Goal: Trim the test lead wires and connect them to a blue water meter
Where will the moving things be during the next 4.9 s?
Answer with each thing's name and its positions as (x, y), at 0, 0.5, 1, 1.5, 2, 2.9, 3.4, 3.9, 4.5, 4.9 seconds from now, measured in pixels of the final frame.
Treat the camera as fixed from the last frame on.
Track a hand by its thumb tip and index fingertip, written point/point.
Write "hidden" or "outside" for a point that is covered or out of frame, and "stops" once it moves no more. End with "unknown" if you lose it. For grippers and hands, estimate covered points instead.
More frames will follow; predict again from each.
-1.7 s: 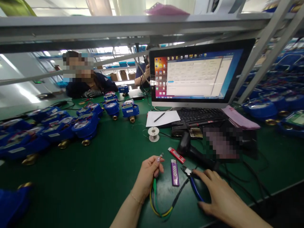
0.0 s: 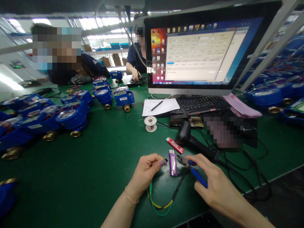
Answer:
green and yellow test lead wires: (158, 203) (158, 203) (158, 203) (158, 202) (160, 210) (158, 213) (158, 213) (158, 213) (157, 215) (155, 209)
blue-handled cutting pliers: (192, 169) (187, 173) (187, 173) (193, 168) (185, 172) (184, 176) (189, 173) (186, 174) (185, 176) (193, 169)
left hand: (166, 160)/(165, 168) (167, 162)/(166, 170) (166, 161)/(165, 169) (164, 160)/(163, 166) (161, 161)/(160, 170) (161, 164)/(160, 172) (162, 164)/(159, 172) (162, 165)/(159, 174) (163, 170)/(161, 178) (163, 169)/(160, 176)
right hand: (200, 180)/(185, 159) (193, 183)/(177, 162) (195, 181)/(183, 165) (197, 177)/(187, 160) (191, 175)/(181, 160) (190, 178)/(178, 167) (193, 177)/(182, 166) (193, 178)/(180, 165) (191, 177)/(179, 169) (196, 173)/(186, 164)

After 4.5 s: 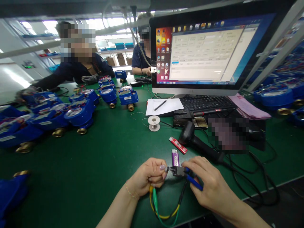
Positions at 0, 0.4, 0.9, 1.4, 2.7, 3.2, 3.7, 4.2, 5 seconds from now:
green and yellow test lead wires: (160, 212) (157, 206) (156, 205) (156, 207) (160, 209) (160, 203) outside stops
blue-handled cutting pliers: (188, 175) (196, 169) (187, 175) (186, 177) (186, 176) (198, 172) (202, 180) (200, 200) (198, 206)
left hand: (166, 169)/(163, 176) (165, 168)/(163, 175) (164, 170)/(162, 177) (166, 171)/(163, 179) (167, 168)/(164, 175) (167, 158)/(163, 166) (175, 169)/(178, 163) (192, 191)/(189, 184) (185, 195)/(184, 192)
right hand: (194, 177)/(182, 169) (199, 174)/(189, 164) (195, 177)/(182, 167) (194, 176)/(181, 169) (193, 178)/(181, 168) (203, 174)/(193, 163) (211, 185)/(198, 165) (205, 217)/(187, 184) (205, 220)/(191, 186)

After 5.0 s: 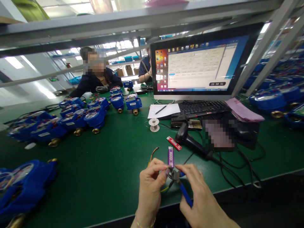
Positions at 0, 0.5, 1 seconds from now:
blue-handled cutting pliers: (181, 184) (183, 183) (182, 177)
left hand: (169, 170)/(168, 169) (162, 167)/(161, 166) (163, 170)/(160, 163)
right hand: (187, 196)/(176, 168) (189, 190)/(180, 165) (182, 177)/(184, 168)

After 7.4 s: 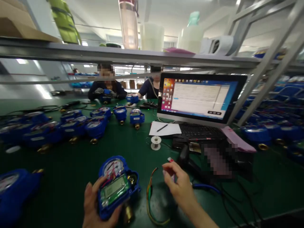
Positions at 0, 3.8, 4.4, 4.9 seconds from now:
green and yellow test lead wires: (150, 203) outside outside outside
right hand: (164, 174)/(161, 170) (147, 223)/(142, 167) (145, 215)/(142, 169) (145, 214)/(142, 169)

